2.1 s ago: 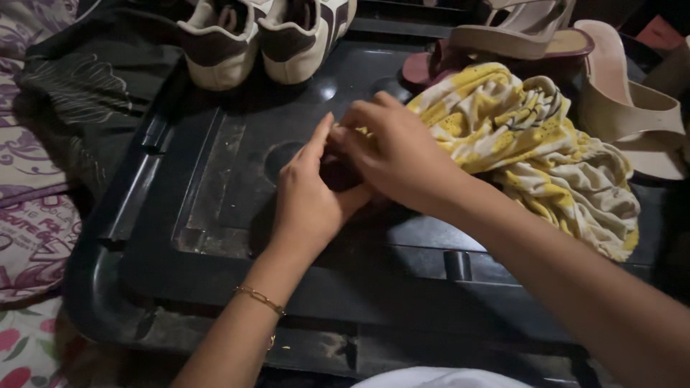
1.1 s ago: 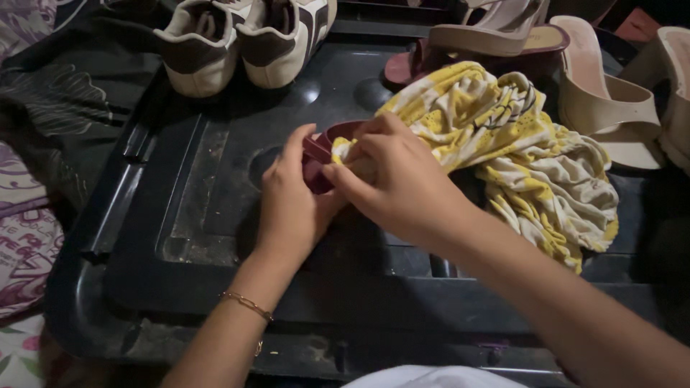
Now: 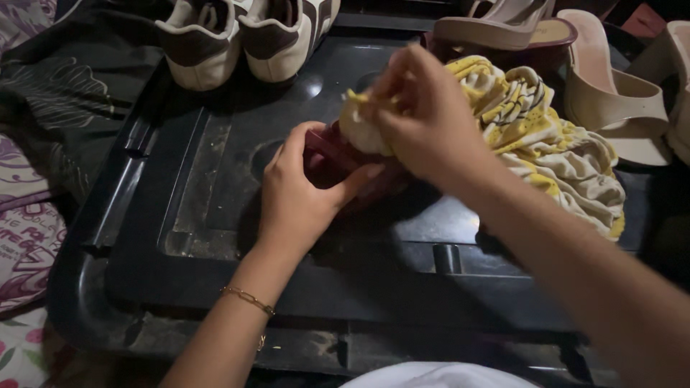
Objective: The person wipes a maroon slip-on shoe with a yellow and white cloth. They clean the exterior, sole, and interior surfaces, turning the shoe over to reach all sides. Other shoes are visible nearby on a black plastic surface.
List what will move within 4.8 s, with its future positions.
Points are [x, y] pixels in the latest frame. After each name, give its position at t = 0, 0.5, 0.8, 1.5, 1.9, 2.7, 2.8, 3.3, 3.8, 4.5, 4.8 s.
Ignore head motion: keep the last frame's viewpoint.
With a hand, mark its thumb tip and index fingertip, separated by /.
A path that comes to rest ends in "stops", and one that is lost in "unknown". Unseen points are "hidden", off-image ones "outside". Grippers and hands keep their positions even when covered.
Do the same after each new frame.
maroon heeled slip-on shoe: [343, 160] [342, 175] [360, 164] [389, 145] [370, 170] [410, 154] [402, 160] [356, 166] [363, 163] [358, 185] [363, 186]
yellow and white cloth: [517, 140] [510, 132] [525, 122] [531, 173] [531, 128] [522, 195] [569, 152] [542, 141] [556, 150] [551, 148] [512, 136]
left hand: [380, 170]/[331, 131] [377, 190]/[330, 134] [387, 196]/[334, 139] [390, 207]/[329, 138] [363, 233]/[319, 151] [384, 201]/[355, 170] [374, 199]/[339, 179] [300, 119]/[305, 180] [284, 93]/[338, 173] [267, 137]/[330, 179] [275, 140]/[336, 188]
right hand: [367, 106]/[379, 90] [356, 161]/[335, 152] [401, 163]/[377, 153] [491, 119]/[474, 78] [438, 154]/[415, 129] [501, 59]/[465, 72] [492, 75]/[470, 82] [423, 132]/[422, 95] [447, 115]/[457, 93] [399, 128]/[429, 145] [542, 24]/[488, 40]

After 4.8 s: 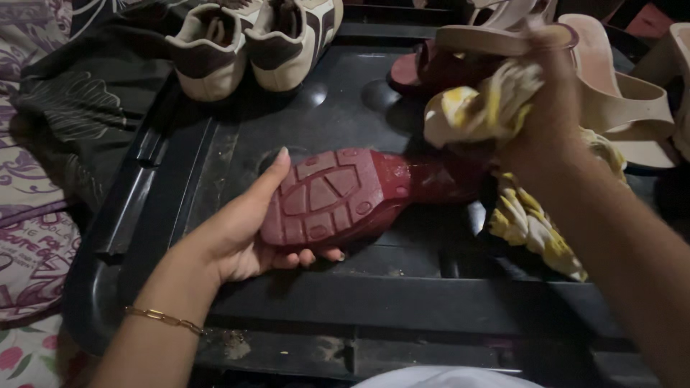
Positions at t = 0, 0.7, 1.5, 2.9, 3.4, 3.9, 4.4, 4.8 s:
maroon heeled slip-on shoe: [367, 192] [359, 182] [348, 178] [347, 177] [340, 159] [320, 207] [346, 162] [324, 204]
yellow and white cloth: [512, 140] [540, 148] [488, 127] [515, 147] [503, 150] [510, 153] [503, 155] [509, 155]
left hand: [281, 148]/[341, 194] [286, 156]/[283, 159] [358, 223]/[302, 161] [347, 226]/[310, 162] [340, 230]/[298, 172] [350, 227]/[302, 173] [341, 235]/[309, 174] [352, 231]/[306, 172]
right hand: [538, 32]/[486, 48] [420, 141]/[428, 106] [437, 73]/[446, 54] [364, 126]/[360, 113] [329, 234]/[314, 212] [307, 175]/[305, 158] [328, 222]/[326, 208] [319, 173]/[317, 160]

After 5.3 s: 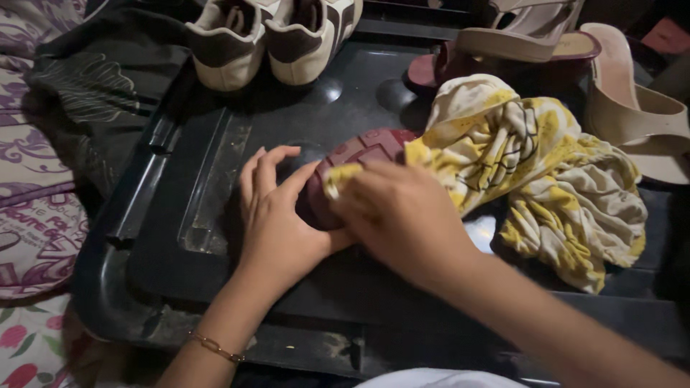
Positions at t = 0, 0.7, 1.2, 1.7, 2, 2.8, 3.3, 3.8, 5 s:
maroon heeled slip-on shoe: [361, 153] [343, 190] [373, 157] [348, 192] [376, 160] [376, 172] [376, 167] [395, 161] [388, 166]
yellow and white cloth: [528, 162] [538, 157] [538, 168] [543, 166] [542, 168] [540, 168] [548, 155] [572, 138] [527, 144]
left hand: [359, 235]/[325, 170] [364, 227]/[319, 177] [373, 234]/[328, 167] [378, 239]/[328, 172] [381, 236]/[329, 166] [377, 231]/[322, 169] [380, 230]/[321, 169] [378, 224]/[324, 157] [379, 228]/[331, 147]
right hand: [343, 210]/[351, 202] [343, 148]/[341, 142] [373, 209]/[374, 204] [358, 160]/[361, 154] [389, 205]/[394, 202] [420, 175]/[430, 175] [400, 117]/[398, 117] [512, 177]/[504, 156] [444, 74]/[453, 94]

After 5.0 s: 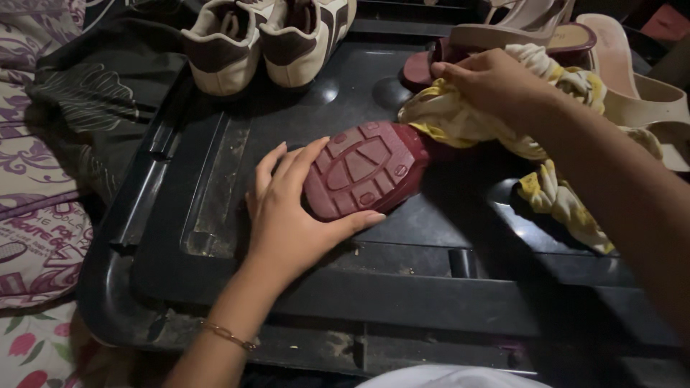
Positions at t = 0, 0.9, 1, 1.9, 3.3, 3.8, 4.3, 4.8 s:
maroon heeled slip-on shoe: [383, 162] [380, 165] [378, 168] [368, 167] [374, 162] stops
yellow and white cloth: [523, 135] [562, 145] [564, 150] [558, 149] [506, 138] [507, 137] [557, 122] [564, 135]
right hand: [437, 68]/[447, 88] [456, 143]/[471, 92] [462, 155]/[487, 93] [423, 147]/[414, 123] [447, 83]/[430, 83] [455, 69]/[455, 72] [425, 105]/[428, 88] [445, 102]/[461, 86]

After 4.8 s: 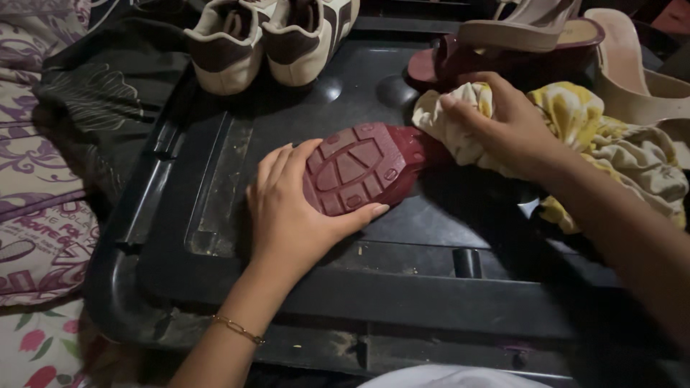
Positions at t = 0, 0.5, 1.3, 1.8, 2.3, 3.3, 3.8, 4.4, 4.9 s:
maroon heeled slip-on shoe: [377, 162] [379, 160] [331, 176] [397, 139] [385, 159] [440, 120] [376, 152] [381, 148] [375, 153]
yellow and white cloth: [571, 135] [586, 138] [535, 155] [537, 151] [561, 158] [539, 161] [576, 154] [521, 163] [512, 164]
left hand: [377, 213]/[322, 147] [379, 211]/[322, 144] [367, 206]/[322, 144] [361, 207]/[310, 145] [374, 216]/[322, 142] [325, 166]/[318, 199] [300, 154]/[311, 161] [348, 181]/[330, 133] [362, 193]/[335, 129]
right hand: [449, 101]/[466, 84] [498, 129]/[490, 88] [351, 197]/[334, 156] [349, 191]/[330, 144] [443, 151]/[417, 124] [409, 207]/[366, 172] [483, 128]/[464, 92] [470, 99]/[441, 88] [457, 54]/[443, 54]

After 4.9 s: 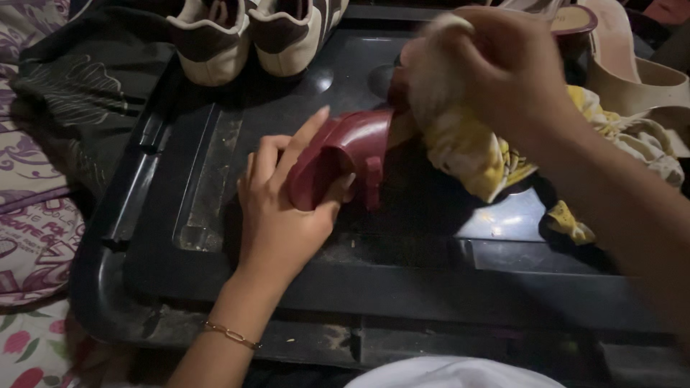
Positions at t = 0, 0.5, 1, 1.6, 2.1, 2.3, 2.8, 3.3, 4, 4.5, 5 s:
maroon heeled slip-on shoe: [367, 142] [353, 140] [431, 86] [367, 145] [385, 134] [368, 140] [394, 129] [423, 109] [462, 135] [417, 167] [398, 173]
yellow and white cloth: [507, 151] [542, 134] [538, 136] [551, 139] [576, 147] [564, 151] [578, 153] [577, 149] [585, 163] [600, 157] [593, 160]
left hand: [355, 183]/[325, 118] [340, 177]/[295, 129] [334, 188]/[318, 157] [349, 173]/[337, 166] [333, 155]/[346, 150] [324, 151]/[332, 155] [376, 138]/[308, 103] [386, 145]/[367, 93] [353, 156]/[371, 140] [356, 152]/[366, 136] [355, 150]/[364, 139]
right hand: [450, 37]/[436, 38] [377, 126]/[360, 88] [328, 156]/[296, 138] [404, 95]/[389, 97] [466, 96]/[453, 64] [416, 164]/[404, 121] [471, 99]/[465, 72] [416, 184]/[402, 137] [422, 183]/[390, 144] [495, 108]/[484, 86] [426, 167]/[457, 112]

